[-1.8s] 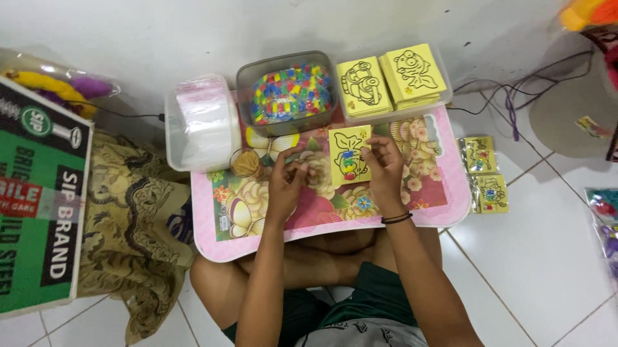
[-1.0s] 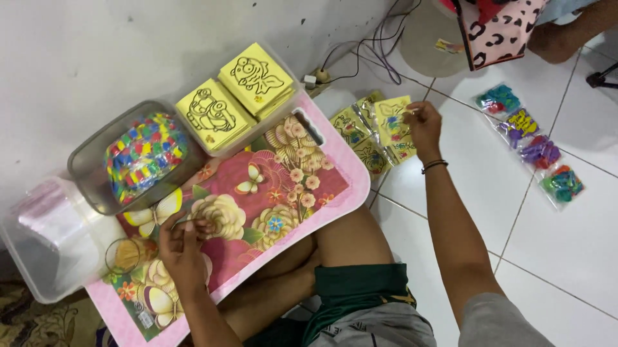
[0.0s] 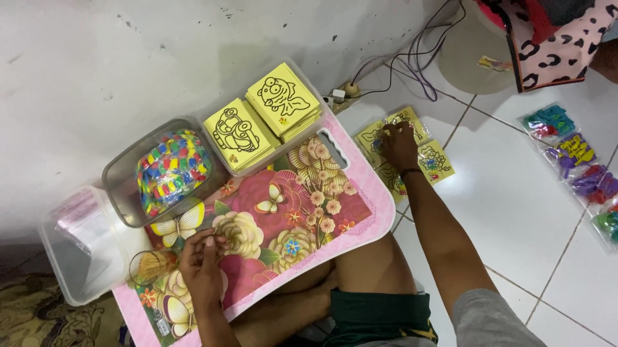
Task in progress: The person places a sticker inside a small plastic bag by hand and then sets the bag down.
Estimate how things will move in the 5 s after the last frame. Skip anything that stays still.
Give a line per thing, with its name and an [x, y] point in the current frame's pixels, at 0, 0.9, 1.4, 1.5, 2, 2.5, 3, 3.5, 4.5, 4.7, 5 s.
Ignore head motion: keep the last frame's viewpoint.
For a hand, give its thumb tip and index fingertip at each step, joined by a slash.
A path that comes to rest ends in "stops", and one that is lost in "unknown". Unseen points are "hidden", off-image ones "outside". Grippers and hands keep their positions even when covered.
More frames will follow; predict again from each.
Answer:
small clear plastic bag: hidden hidden hidden hidden [87, 218] [213, 237] [205, 244] [216, 249] [222, 251] [222, 251] [217, 254]
left hand: [210, 240]/[212, 231] [214, 246]/[219, 237] [209, 253]/[216, 249] [212, 253]/[218, 247] [189, 255]/[201, 236] [212, 277]/[211, 240] [190, 259]/[206, 263] [195, 261]/[208, 252] [216, 261]/[219, 262] stops
right hand: [384, 137]/[385, 129] [170, 198]/[148, 176] [100, 281]/[98, 271] [98, 275]/[105, 269] [107, 213]/[105, 200] [252, 222]/[259, 219] [232, 220]/[222, 204] [220, 232]/[220, 226] [224, 225]/[222, 227] [220, 223]/[220, 225] [214, 242]/[211, 231]

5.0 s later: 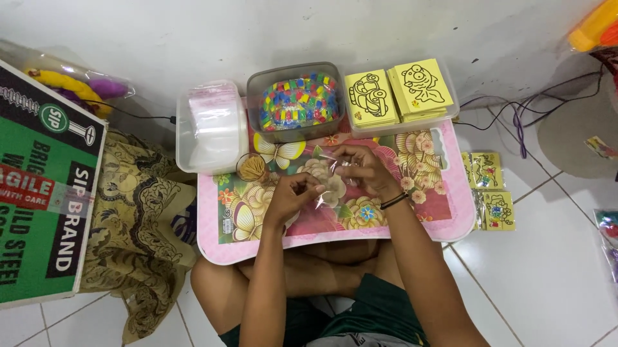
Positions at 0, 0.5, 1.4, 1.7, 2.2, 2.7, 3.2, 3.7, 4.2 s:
small clear plastic bag: [326, 180] [330, 181] [343, 171] [344, 170] [344, 170] [339, 173] [337, 180] [333, 187] [331, 187]
yellow fish sticker card: [423, 85] [423, 85] [423, 85] [423, 85] [424, 75] [388, 129] [387, 137] [371, 157] [366, 170]
right hand: [335, 168]/[332, 159] [339, 169]/[334, 166] [405, 95]/[426, 76] [402, 101]/[423, 79] [417, 83]/[421, 79] [412, 124]/[403, 129] [390, 153]/[404, 138] [379, 158]/[381, 154] [371, 164]/[375, 168]

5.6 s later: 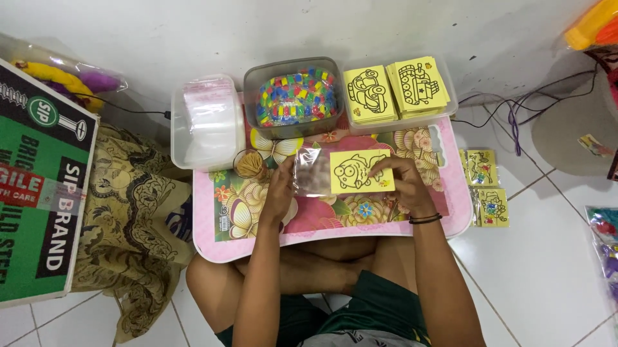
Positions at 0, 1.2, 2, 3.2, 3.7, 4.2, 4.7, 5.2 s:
small clear plastic bag: [333, 173] [347, 166] [342, 164] [324, 161] [323, 162] [322, 162] [321, 160] [326, 166]
yellow fish sticker card: [361, 171] [343, 166] [337, 164] [318, 162] [318, 163] [316, 163] [315, 162] [317, 167]
small multicolored packet: hidden hidden hidden hidden hidden hidden [384, 124] [363, 162]
left hand: [277, 164]/[304, 154] [317, 179]/[318, 168] [315, 173]/[318, 162] [306, 167]/[307, 158] [305, 167]/[307, 160] [305, 166]/[307, 162] [303, 166]/[302, 154] [304, 169]/[306, 158]
right hand: [382, 187]/[373, 175] [370, 160]/[377, 150] [365, 168]/[368, 159] [367, 124]/[366, 125] [305, 108]/[298, 100] [309, 104]/[301, 102] [387, 130]/[384, 114] [365, 165]/[374, 143]

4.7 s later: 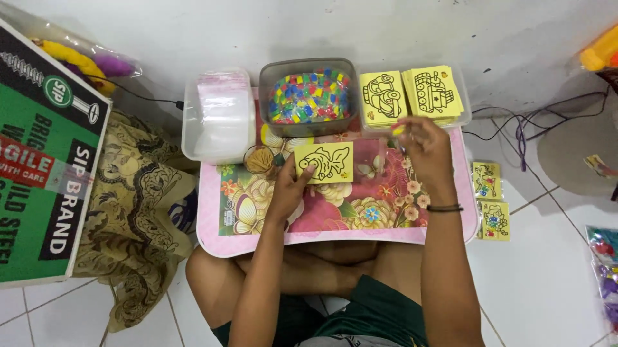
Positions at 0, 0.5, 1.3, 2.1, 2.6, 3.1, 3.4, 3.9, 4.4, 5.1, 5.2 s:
small clear plastic bag: [331, 162] [335, 168] [341, 177] [341, 183] [339, 183] [341, 183] [342, 184] [340, 183] [335, 169] [330, 163] [329, 163]
yellow fish sticker card: [324, 163] [326, 169] [334, 177] [333, 183] [332, 183] [334, 182] [334, 183] [333, 182] [327, 170] [324, 166] [323, 165]
small multicolored packet: [398, 130] [373, 166] [340, 168] [331, 173] [326, 173] [323, 173] [323, 172] [321, 172] [316, 164] [314, 159] [314, 157]
left hand: [313, 167]/[313, 154] [313, 170]/[316, 159] [320, 178]/[324, 172] [321, 180]/[327, 178] [319, 179]/[325, 177] [319, 176]/[326, 179] [314, 176]/[324, 179] [311, 174]/[321, 173] [307, 165]/[314, 156] [303, 162]/[313, 158] [308, 160]/[317, 154]
right hand: [401, 136]/[399, 120] [376, 169]/[386, 149] [339, 171]/[347, 151] [339, 176]/[342, 168] [337, 175]/[348, 175] [348, 174]/[339, 183] [335, 170]/[347, 177] [337, 175]/[351, 177] [355, 153]/[362, 160] [401, 136]/[397, 146] [358, 143]/[354, 141]

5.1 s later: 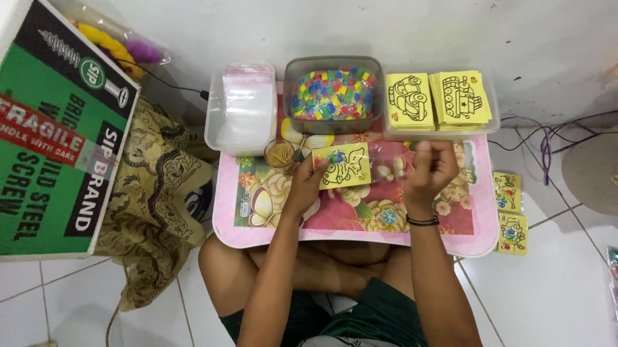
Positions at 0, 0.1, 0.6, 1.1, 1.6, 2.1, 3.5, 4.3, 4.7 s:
yellow fish sticker card: [342, 166] [342, 165] [353, 163] [354, 162] [359, 163] [340, 166] stops
small multicolored packet: [332, 158] [333, 156] [342, 156] [344, 155] [338, 156] [332, 157] [328, 159] stops
left hand: [321, 160]/[331, 157] [327, 159]/[336, 154] [316, 173]/[321, 158] [318, 181]/[324, 164] [324, 182]/[332, 163] [323, 160]/[333, 157] [332, 170]/[328, 160] stops
right hand: [425, 142]/[420, 151] [380, 146]/[377, 144] [284, 171]/[286, 167] [283, 169]/[286, 166] [292, 169]/[291, 166] [439, 142]/[439, 143] [368, 166]/[364, 160] [415, 165]/[365, 153] [415, 161]/[350, 161]

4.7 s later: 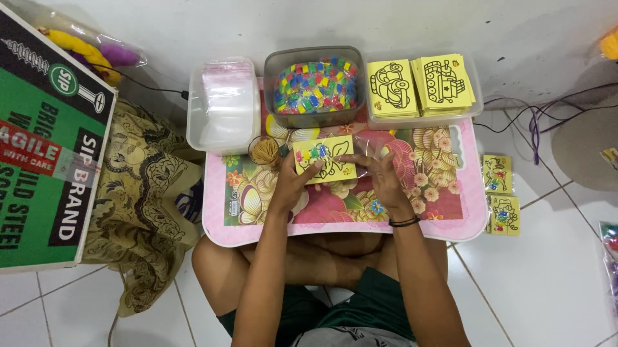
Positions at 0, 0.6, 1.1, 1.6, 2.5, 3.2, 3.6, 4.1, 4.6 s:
small clear plastic bag: [331, 159] [332, 157] [351, 159] [344, 170] [346, 176] [350, 175] [350, 174] [350, 174] [345, 168]
yellow fish sticker card: [324, 160] [325, 158] [350, 162] [344, 174] [346, 177] [351, 176] [352, 175] [352, 175] [346, 168]
small multicolored packet: [314, 153] [314, 151] [345, 171] [342, 183] [345, 187] [349, 187] [351, 185] [351, 185] [345, 179]
left hand: [321, 162]/[316, 153] [314, 157]/[316, 149] [326, 166]/[332, 154] [321, 160]/[321, 144] [322, 158]/[324, 151] [331, 168]/[329, 154] [329, 163]/[332, 172] [331, 167]/[326, 178] [323, 158]/[321, 176]
right hand: [400, 147]/[337, 152] [351, 165]/[345, 162] [379, 147]/[406, 131] [361, 159]/[366, 140] [357, 155]/[360, 156] [363, 150]/[365, 157] [368, 148]/[367, 154] [367, 148]/[365, 153] [362, 155]/[359, 162]

